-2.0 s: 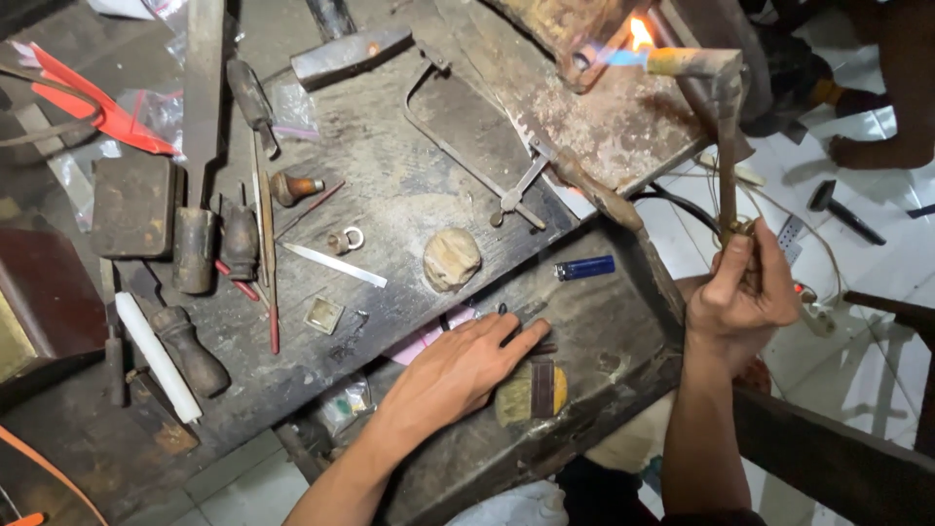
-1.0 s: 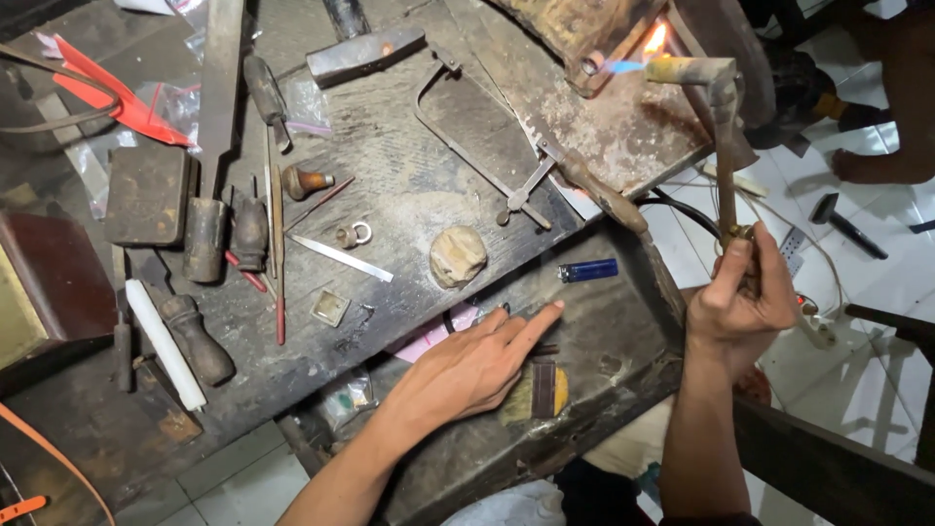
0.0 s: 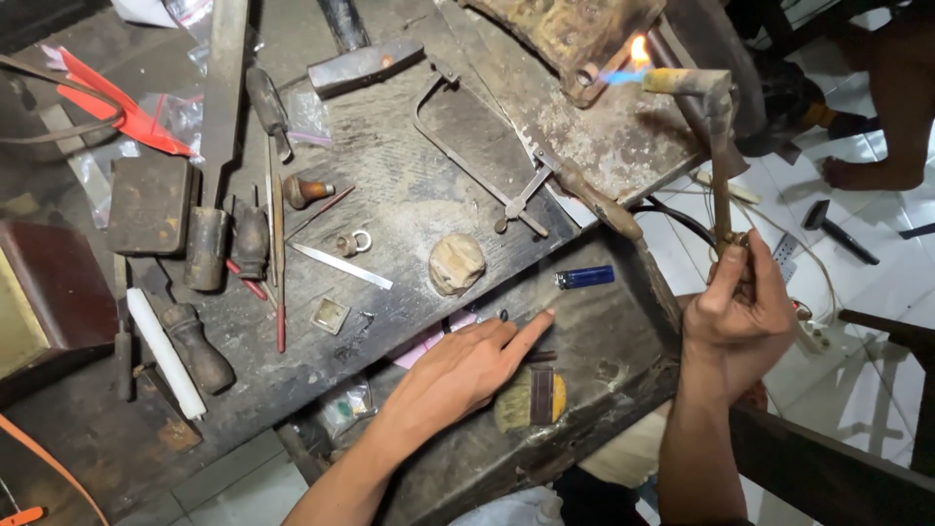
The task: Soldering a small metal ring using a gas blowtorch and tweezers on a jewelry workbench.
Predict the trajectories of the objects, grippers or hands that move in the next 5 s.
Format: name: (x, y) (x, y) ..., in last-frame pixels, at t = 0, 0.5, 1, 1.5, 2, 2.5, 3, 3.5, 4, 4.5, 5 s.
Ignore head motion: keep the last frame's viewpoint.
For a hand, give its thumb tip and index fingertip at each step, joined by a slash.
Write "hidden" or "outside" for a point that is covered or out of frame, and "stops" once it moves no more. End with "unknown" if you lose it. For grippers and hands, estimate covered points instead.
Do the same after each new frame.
left hand: (480, 346)/(544, 311) (483, 347)/(544, 312) (480, 341)/(543, 309) (494, 346)/(545, 319) (490, 345)/(545, 316) (471, 334)/(546, 309) (500, 338)/(548, 314) (512, 353)/(546, 334) (521, 362)/(542, 347) (522, 371)/(522, 373) (511, 354)/(521, 357)

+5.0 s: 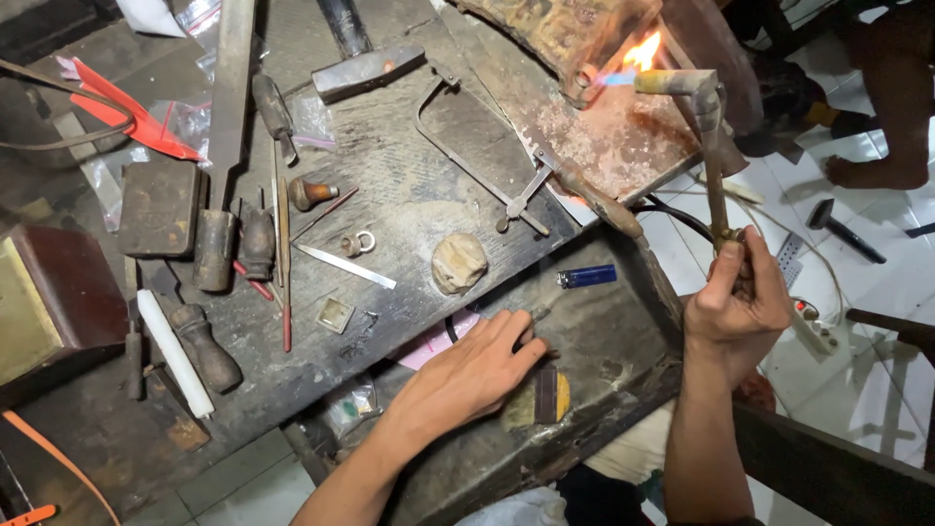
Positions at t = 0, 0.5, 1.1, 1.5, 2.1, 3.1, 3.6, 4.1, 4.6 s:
left hand: (515, 357)/(524, 359) (508, 353)/(526, 356) (513, 357)/(528, 353) (499, 354)/(533, 345) (489, 343)/(537, 332) (505, 352)/(537, 347) stops

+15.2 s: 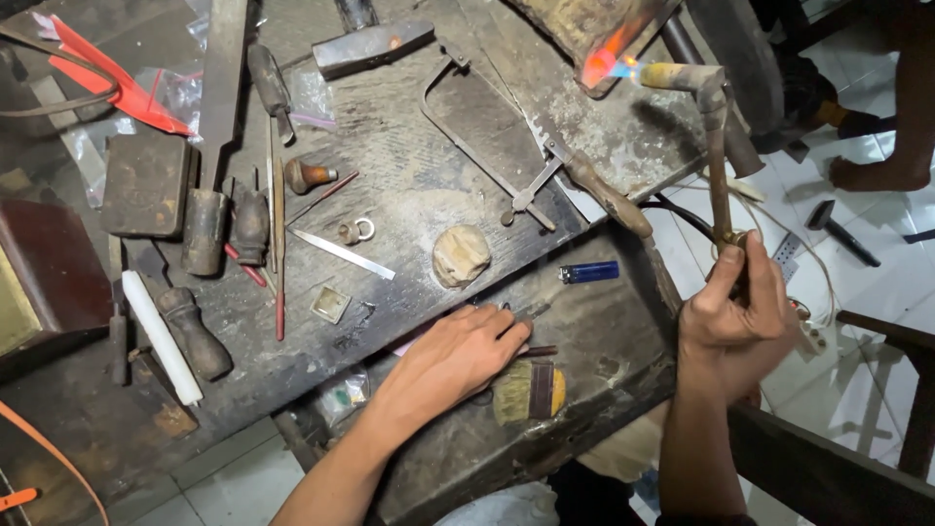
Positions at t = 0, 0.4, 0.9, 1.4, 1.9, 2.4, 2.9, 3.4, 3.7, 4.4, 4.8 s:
brass gas blowtorch: (717, 177) (715, 178) (715, 179) (719, 178) (719, 176) (715, 177) (714, 177) (699, 177) (698, 176) (709, 183) (703, 178)

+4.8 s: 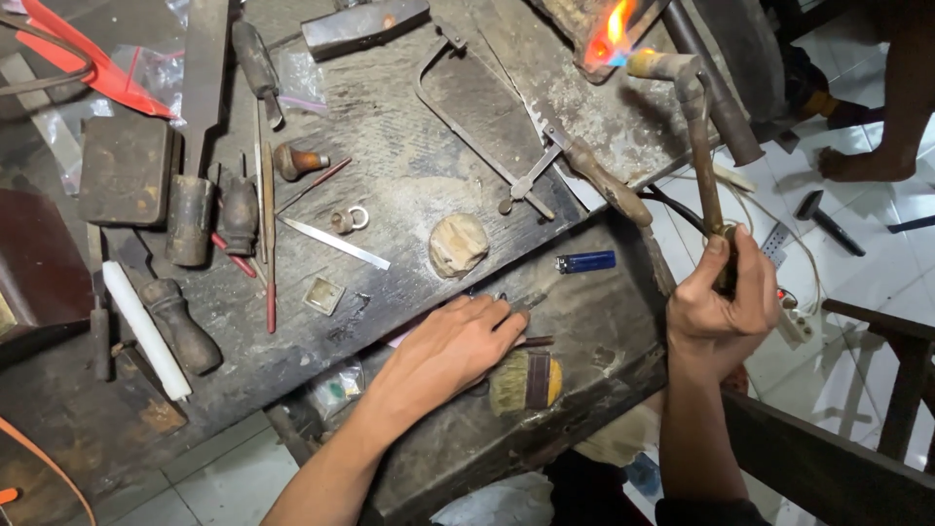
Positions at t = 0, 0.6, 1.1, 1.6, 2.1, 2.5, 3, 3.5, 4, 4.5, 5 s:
brass gas blowtorch: (703, 164) (701, 163) (702, 164) (718, 156) outside outside outside stops
steel tweezers: (337, 243) (337, 243) (337, 243) (337, 243) (337, 243) (337, 243) (337, 243) (337, 243) (296, 233) (638, 63) (640, 69)
left hand: (498, 333)/(507, 331) (498, 333)/(506, 329) (492, 330)/(503, 327) (494, 330)/(502, 331) (498, 334)/(509, 336) (505, 338)/(511, 340) (521, 350)/(516, 349) (516, 351)/(523, 347) (517, 360)/(522, 363) (517, 358)/(520, 359) (513, 352)/(522, 348)
right hand: (725, 239)/(740, 228) (725, 236)/(739, 227) (724, 232)/(738, 225) (740, 226)/(753, 209) outside outside (478, 72)/(473, 36) (331, 260)/(331, 232) (321, 241)/(327, 232) (623, 70)/(628, 78) (635, 79)/(661, 89)

